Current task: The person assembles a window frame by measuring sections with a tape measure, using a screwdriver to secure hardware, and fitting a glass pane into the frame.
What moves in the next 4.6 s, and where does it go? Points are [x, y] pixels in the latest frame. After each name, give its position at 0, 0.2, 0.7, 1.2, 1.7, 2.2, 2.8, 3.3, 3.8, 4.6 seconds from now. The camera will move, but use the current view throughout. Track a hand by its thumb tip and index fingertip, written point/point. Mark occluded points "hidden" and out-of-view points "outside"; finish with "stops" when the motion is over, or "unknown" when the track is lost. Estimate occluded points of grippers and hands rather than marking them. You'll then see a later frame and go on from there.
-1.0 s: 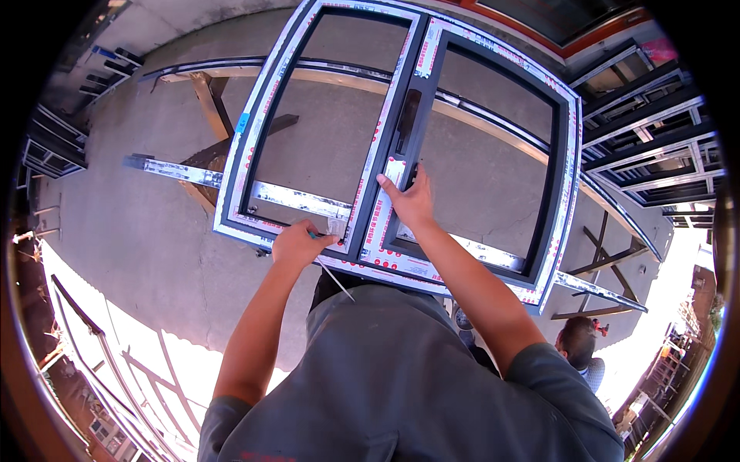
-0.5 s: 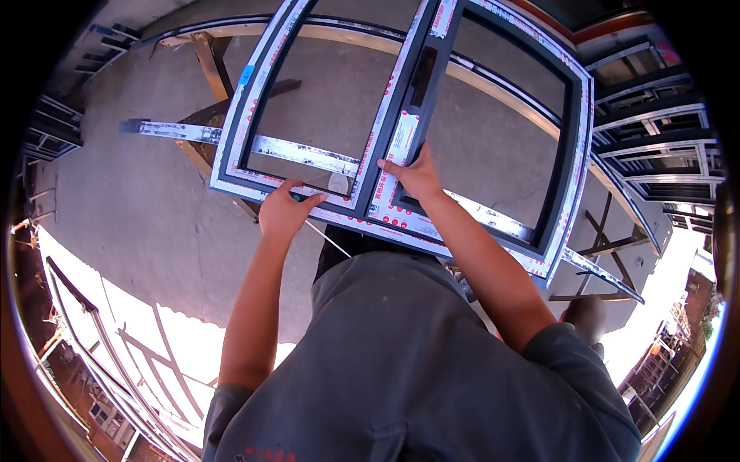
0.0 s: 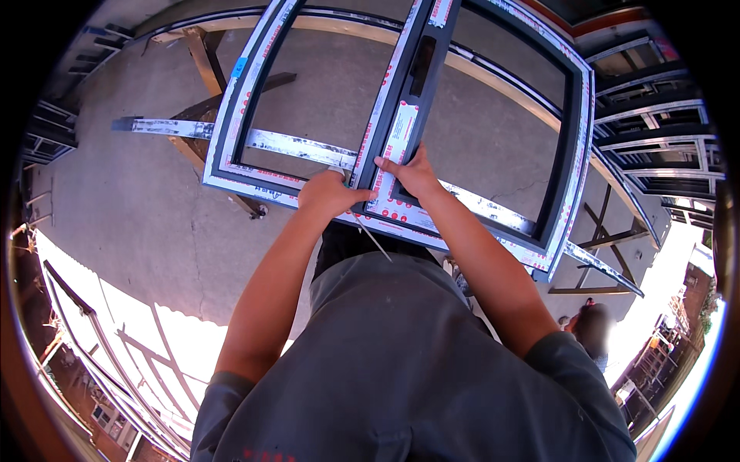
teal-handled screwdriver: [362, 226] [364, 217] [371, 223] [366, 218] [370, 211] [367, 215] [363, 216] [361, 208] [370, 200] [381, 200]
left hand: [373, 200]/[340, 192] [375, 195]/[346, 193] [376, 196]/[347, 200] [374, 195]/[344, 194] [380, 196]/[350, 183] [379, 199]/[346, 184] [378, 198]/[346, 184] [377, 193]/[347, 179] [375, 187]/[357, 174] [383, 186]/[362, 170]
right hand: [376, 161]/[411, 139] [377, 163]/[410, 141] [379, 165]/[408, 147] [375, 152]/[405, 139] [383, 114]/[431, 112] [381, 115]/[431, 115] [390, 111]/[428, 114] [385, 113]/[422, 111] [380, 161]/[412, 137] [385, 159]/[412, 144]

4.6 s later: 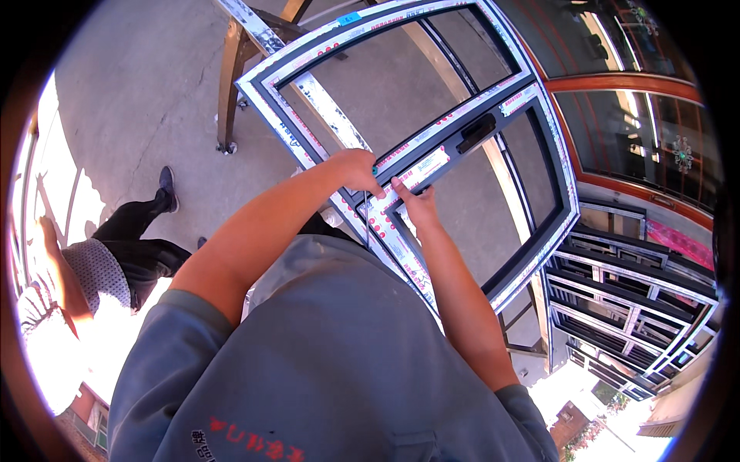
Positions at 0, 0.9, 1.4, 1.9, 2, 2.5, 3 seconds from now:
teal-handled screwdriver: [367, 208] [367, 209] [363, 215] [362, 217] [361, 216] [362, 206] [352, 161]
black window handle: [475, 133] [475, 133] [475, 133] [477, 138] [478, 135] [492, 140] [498, 148]
left hand: [379, 198]/[366, 174] [382, 196]/[369, 172] [378, 204]/[366, 177] [378, 206]/[367, 181] [377, 205]/[367, 181] [387, 188]/[368, 176] [356, 133]/[344, 141]
right hand: [394, 179]/[417, 180] [480, 139]/[487, 150] [493, 96]/[513, 109] [475, 136]/[470, 148] [466, 136]/[460, 147] [482, 152]/[496, 156] [381, 213]/[391, 217]

